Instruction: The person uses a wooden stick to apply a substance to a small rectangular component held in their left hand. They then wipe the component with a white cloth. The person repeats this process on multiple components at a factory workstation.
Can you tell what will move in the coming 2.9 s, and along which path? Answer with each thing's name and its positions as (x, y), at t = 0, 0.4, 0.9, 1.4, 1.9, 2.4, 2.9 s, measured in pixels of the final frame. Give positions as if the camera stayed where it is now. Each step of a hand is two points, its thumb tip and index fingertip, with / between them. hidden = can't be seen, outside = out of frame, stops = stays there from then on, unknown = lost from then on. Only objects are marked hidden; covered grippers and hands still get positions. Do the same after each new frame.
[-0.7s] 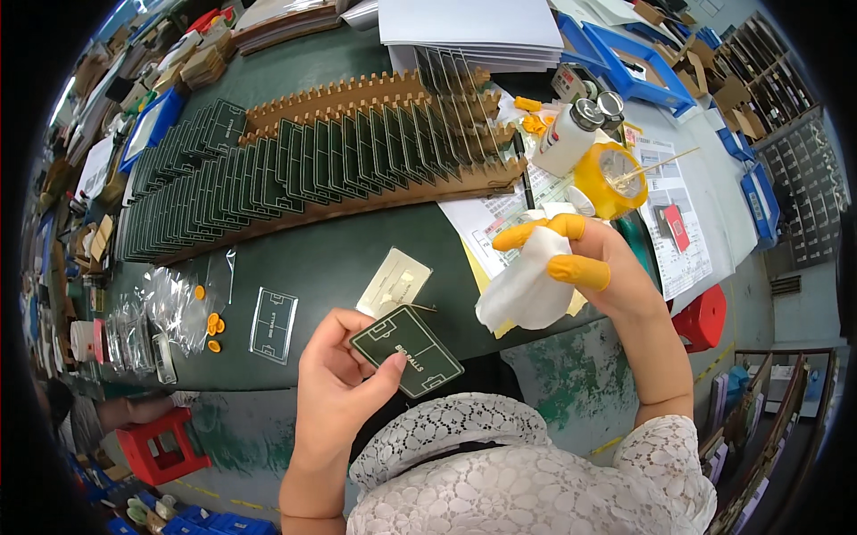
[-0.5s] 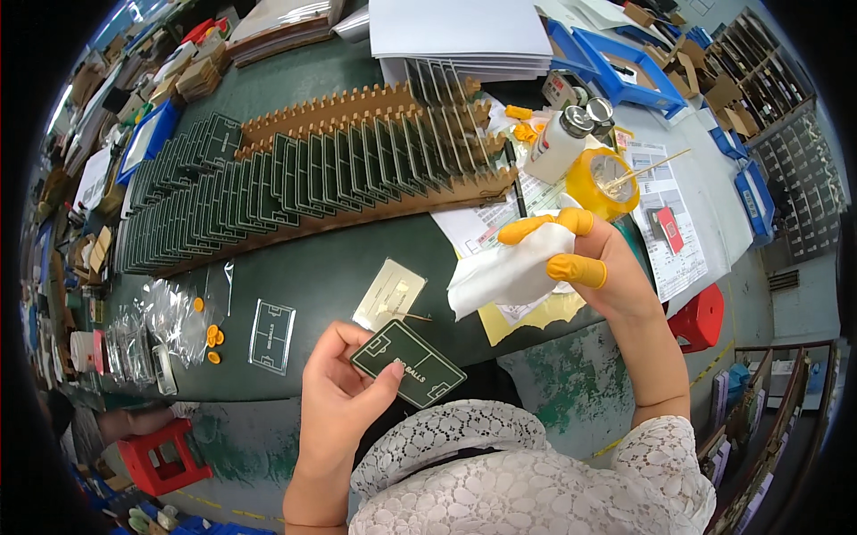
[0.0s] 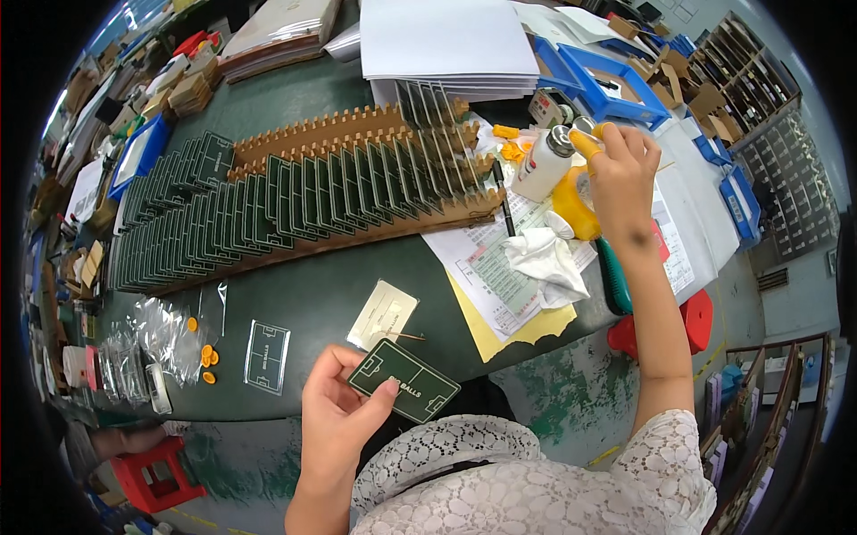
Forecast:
white wiping cloth: (483, 302) (469, 309) (451, 317) (440, 322) (462, 297) (466, 297) (437, 328)
left hand: (394, 382)/(373, 372) (404, 379)/(380, 368) (408, 385)/(381, 369) stops
right hand: (593, 164)/(580, 138) (600, 164)/(582, 135) (452, 340)/(463, 319) (452, 346)/(451, 336) (477, 314)/(452, 296) (475, 316)/(448, 309) (447, 344)/(423, 336)

